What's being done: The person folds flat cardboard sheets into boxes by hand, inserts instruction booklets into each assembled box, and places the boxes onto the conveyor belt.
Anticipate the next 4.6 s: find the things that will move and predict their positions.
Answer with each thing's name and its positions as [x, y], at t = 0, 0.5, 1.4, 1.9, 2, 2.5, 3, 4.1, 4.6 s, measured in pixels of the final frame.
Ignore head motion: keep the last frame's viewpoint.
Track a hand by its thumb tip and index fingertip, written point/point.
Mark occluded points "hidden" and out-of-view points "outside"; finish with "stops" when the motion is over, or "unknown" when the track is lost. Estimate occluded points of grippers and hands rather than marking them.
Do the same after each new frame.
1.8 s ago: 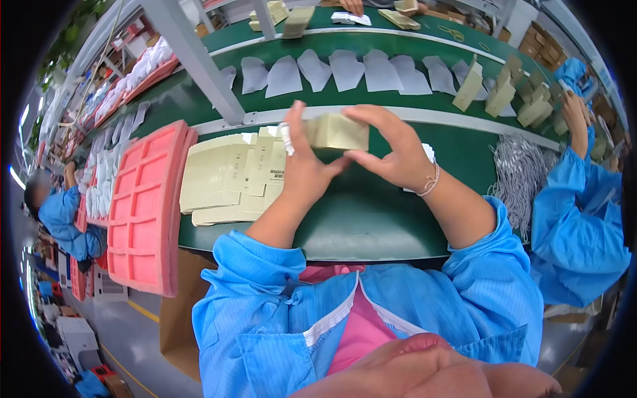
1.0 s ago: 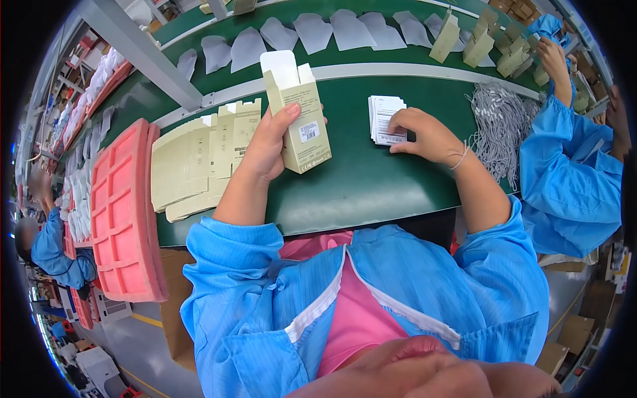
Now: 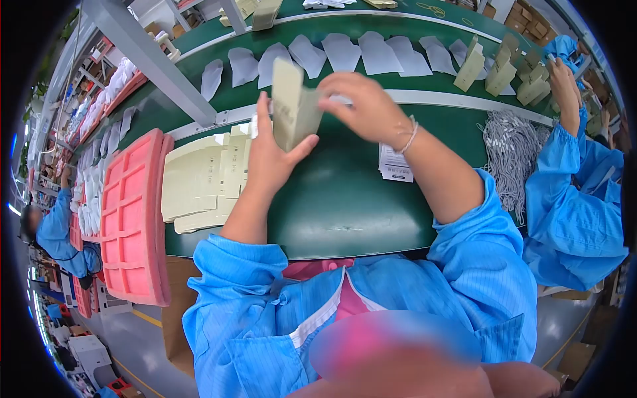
pale yellow cardboard box: [295, 107] [405, 58] [403, 67] stops
pale yellow cardboard box: [242, 169] [277, 162] [273, 132] [276, 150] [276, 156] [273, 151] [277, 151] [303, 157] [401, 58]
pale yellow cardboard box: hidden hidden [234, 176] [234, 176] [234, 176] [234, 176] [234, 176] [234, 176] [269, 160]
white instruction booklet: [396, 161] [396, 161] [396, 161] [396, 161] [396, 161] [396, 161] [380, 161] hidden hidden
left hand: [315, 137]/[271, 98] [294, 154]/[268, 115] [307, 148]/[259, 100] [314, 155]/[285, 123] [318, 156]/[281, 123] [316, 151]/[263, 111] [266, 120]/[297, 112] [321, 159]/[318, 123] [322, 173]/[311, 124]
right hand: [324, 104]/[325, 95] [416, 52]/[421, 50] [304, 120]/[294, 96] [307, 120]/[283, 98] [299, 135]/[279, 109] [298, 155]/[282, 105] [380, 184]/[363, 152] [309, 146]/[303, 138] [403, 58]/[410, 45]

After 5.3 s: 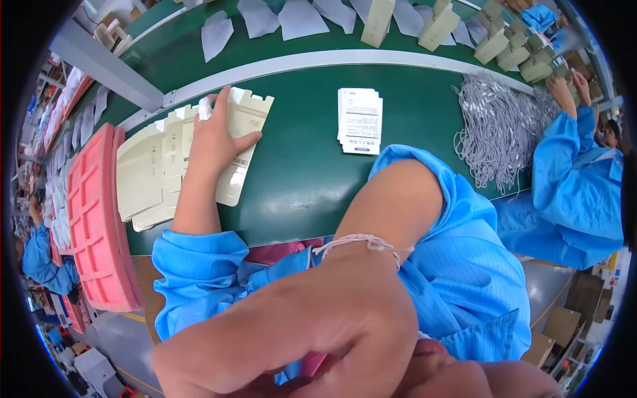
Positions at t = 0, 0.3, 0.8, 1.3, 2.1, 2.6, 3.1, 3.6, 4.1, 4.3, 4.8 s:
pale yellow cardboard box: [242, 144] [242, 143] [242, 146] [242, 146] [222, 107] [222, 130] [224, 123] [212, 111] [215, 109] [219, 109] [241, 113]
white instruction booklet: [360, 121] [360, 121] [360, 121] [360, 121] [360, 121] [360, 121] [360, 121] [360, 121] [360, 121] [360, 121] [330, 104]
left hand: [257, 136]/[231, 88] [255, 135]/[229, 88] [257, 137]/[224, 90] [258, 135]/[222, 86] [268, 132]/[204, 83] [268, 137]/[215, 104] [269, 133]/[195, 88] [189, 104]/[234, 77] [208, 100]/[239, 83] [212, 99]/[239, 83] [232, 106]/[253, 86]
right hand: outside outside outside [388, 367]/[306, 389] [248, 107]/[238, 71] [238, 115]/[213, 95] [239, 130]/[212, 92] [364, 382]/outside [383, 377]/[347, 395] [347, 160]/[328, 133] [357, 99]/[351, 91]

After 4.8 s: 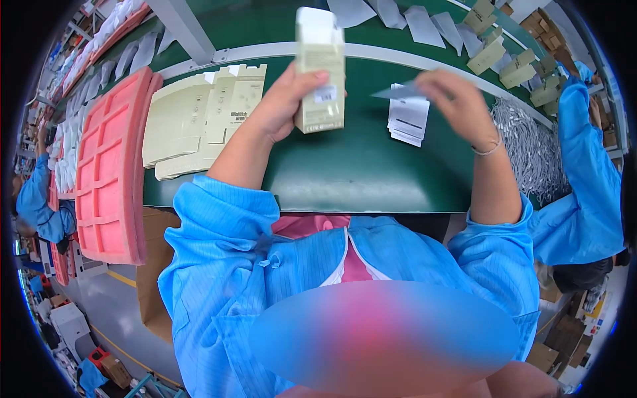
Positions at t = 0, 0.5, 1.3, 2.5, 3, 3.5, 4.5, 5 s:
pale yellow cardboard box: [320, 76] [333, 90] [429, 21] [453, 26] stops
pale yellow cardboard box: [244, 104] [244, 104] [253, 102] [336, 75] [325, 80] [339, 79] [324, 73] [330, 85]
white instruction booklet: [398, 92] [361, 42] hidden hidden hidden hidden hidden hidden
white instruction booklet: [409, 117] [409, 117] [409, 117] [409, 117] [409, 117] [409, 117] [409, 117] [399, 94]
left hand: [318, 66]/[328, 58] [349, 105]/[344, 71] [298, 102]/[275, 63] [338, 107]/[306, 39] [333, 108]/[302, 40] [332, 106]/[318, 37] [300, 59]/[324, 49] [326, 75]/[333, 63]
right hand: [421, 93]/[417, 85] [374, 42]/[361, 31] [435, 23]/[440, 16] [348, 60]/[346, 25] [339, 74]/[316, 49] [339, 64]/[327, 40] [366, 138]/[352, 103] [426, 97]/[419, 82]

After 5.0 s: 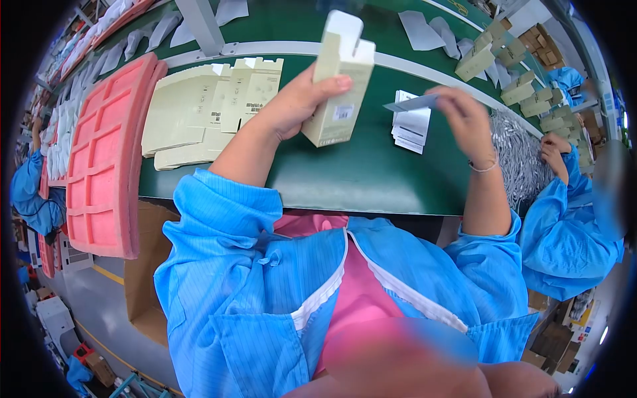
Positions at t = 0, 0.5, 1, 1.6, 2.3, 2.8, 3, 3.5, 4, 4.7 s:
pale yellow cardboard box: [338, 88] [327, 53] [431, 40] stops
pale yellow cardboard box: [260, 95] [260, 95] [314, 99] [302, 101] [342, 61] [339, 72] [332, 75] [339, 85] [341, 88] [339, 74]
left hand: [353, 79]/[353, 67] [346, 85]/[313, 29] [322, 110]/[320, 60] [313, 100]/[302, 48] [345, 98]/[321, 30] [344, 96]/[313, 45] [340, 97]/[327, 54] [350, 111]/[318, 52] [350, 109]/[331, 58] [351, 104]/[318, 39]
right hand: [435, 108]/[431, 94] [364, 56]/[368, 47] [448, 28]/[454, 17] [354, 86]/[349, 65] [360, 61]/[362, 27] [372, 57]/[355, 25] [375, 61]/[341, 31] [360, 83]/[338, 58] [364, 88]/[346, 59] [339, 105]/[337, 57]

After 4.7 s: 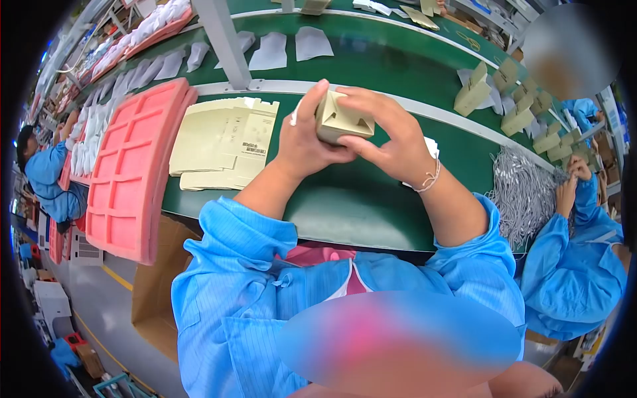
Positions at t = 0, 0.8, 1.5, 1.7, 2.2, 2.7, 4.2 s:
pale yellow cardboard box: [343, 117] [370, 122] [386, 147] [388, 148] [381, 141] [365, 137] [469, 90]
pale yellow cardboard box: [256, 141] [256, 141] [256, 141] [256, 141] [256, 141] [256, 141] [298, 136]
white instruction booklet: [430, 151] [430, 151] [430, 151] [430, 151] [430, 151] [420, 162] hidden
left hand: [358, 144]/[326, 86] [336, 106]/[368, 96] [359, 130]/[362, 120] [360, 131]/[363, 118] [359, 128]/[359, 114] [362, 131]/[361, 117] [318, 136]/[302, 90]
right hand: [346, 145]/[342, 102] [361, 180]/[350, 171] [528, 241]/[535, 233] [531, 240]/[534, 235] [550, 187]/[554, 180] [420, 194]/[423, 172] [443, 62]/[454, 49]

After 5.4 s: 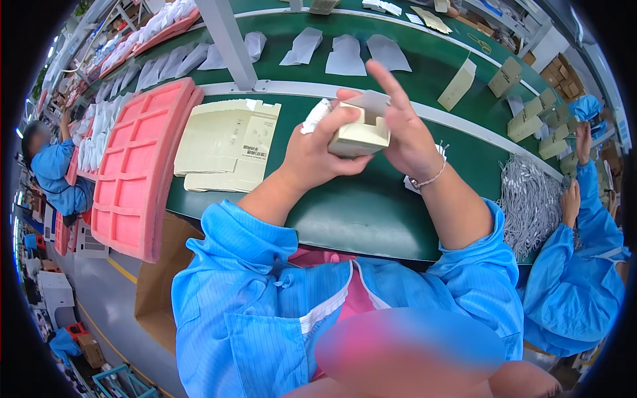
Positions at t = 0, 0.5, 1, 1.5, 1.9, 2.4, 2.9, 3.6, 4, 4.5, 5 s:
pale yellow cardboard box: [358, 127] [371, 129] [396, 139] [374, 145] [363, 151] [354, 170] [443, 65] [459, 92] stops
pale yellow cardboard box: [257, 142] [257, 142] [257, 142] [257, 142] [257, 142] [257, 142] [251, 133] [318, 135] [319, 138] [351, 110] [348, 122]
white instruction booklet: [428, 167] [428, 167] [428, 167] [427, 166] [426, 167] [381, 120] hidden hidden hidden hidden hidden
left hand: [364, 157]/[354, 95] [364, 162]/[335, 88] [332, 102]/[367, 106] [357, 118]/[358, 111] [364, 132]/[365, 121] [369, 164]/[373, 134] [304, 132]/[278, 103] [333, 132]/[306, 86] [332, 150]/[307, 99] [367, 142]/[326, 71] [359, 139]/[340, 94]
right hand: [397, 105]/[369, 64] [367, 127]/[353, 89] [387, 187]/[384, 148] [423, 199]/[424, 178] [423, 196]/[425, 180] [406, 111]/[401, 102] [458, 69]/[462, 65] [380, 124]/[374, 103] [369, 141]/[360, 121] [363, 111]/[361, 86] [367, 114]/[359, 85]

